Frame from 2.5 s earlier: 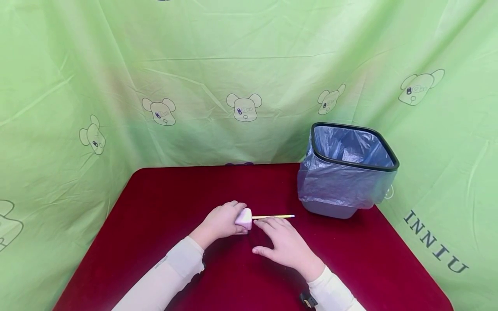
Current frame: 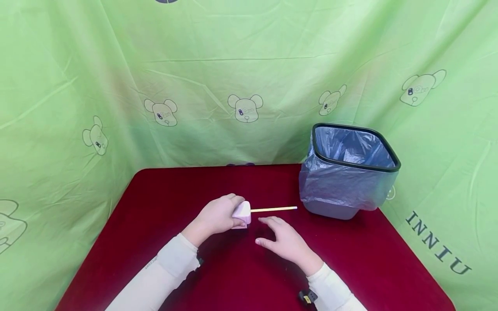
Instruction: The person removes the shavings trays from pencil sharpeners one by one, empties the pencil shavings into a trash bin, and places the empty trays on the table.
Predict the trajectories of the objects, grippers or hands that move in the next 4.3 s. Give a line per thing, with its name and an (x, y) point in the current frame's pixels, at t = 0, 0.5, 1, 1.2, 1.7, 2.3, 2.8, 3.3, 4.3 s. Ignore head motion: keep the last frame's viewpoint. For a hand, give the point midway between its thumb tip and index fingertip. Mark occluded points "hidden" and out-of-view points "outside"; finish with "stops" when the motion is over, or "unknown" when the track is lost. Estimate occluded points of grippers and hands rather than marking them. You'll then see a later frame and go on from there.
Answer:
right hand: (263, 232) (262, 228) (259, 226) (258, 225) (255, 222) stops

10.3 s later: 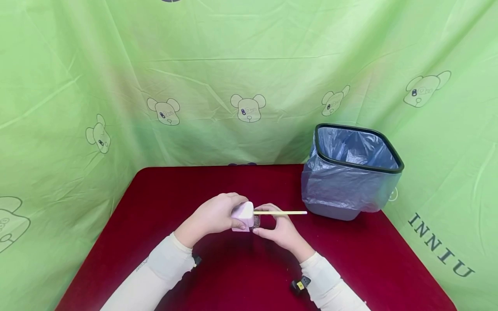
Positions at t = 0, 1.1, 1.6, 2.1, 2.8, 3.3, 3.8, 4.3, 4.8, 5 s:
pink and white crank pencil sharpener with a yellow pencil in it: (244, 213) (241, 212) (239, 211) (238, 209) stops
left hand: (251, 217) (248, 214) (246, 213) (245, 212) (244, 209) stops
right hand: (259, 223) (261, 221) (263, 219) (265, 219) (268, 220) stops

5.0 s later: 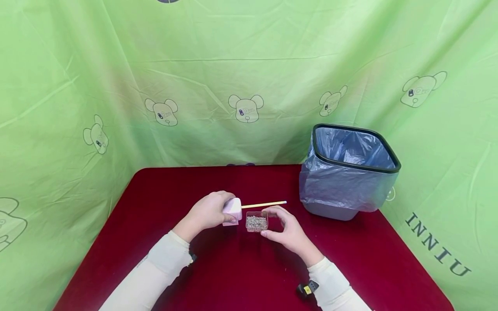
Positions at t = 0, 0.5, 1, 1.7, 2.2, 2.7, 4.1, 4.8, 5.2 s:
pink and white crank pencil sharpener with a yellow pencil in it: (233, 209) (232, 211) (232, 214) (234, 217) stops
left hand: (239, 210) (239, 212) (240, 215) (241, 219) stops

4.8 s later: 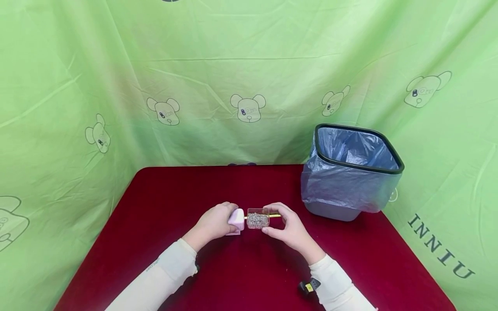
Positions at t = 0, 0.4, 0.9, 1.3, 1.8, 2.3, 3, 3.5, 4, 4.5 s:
clear plastic shavings tray: (258, 219) (260, 218) (261, 216) (262, 214) (263, 213) (267, 209) (271, 205) (275, 202) (281, 199) (289, 190)
right hand: (268, 221) (270, 220) (272, 218) (272, 217) (274, 214) (277, 211) (284, 207) (286, 204) (293, 201) (301, 193)

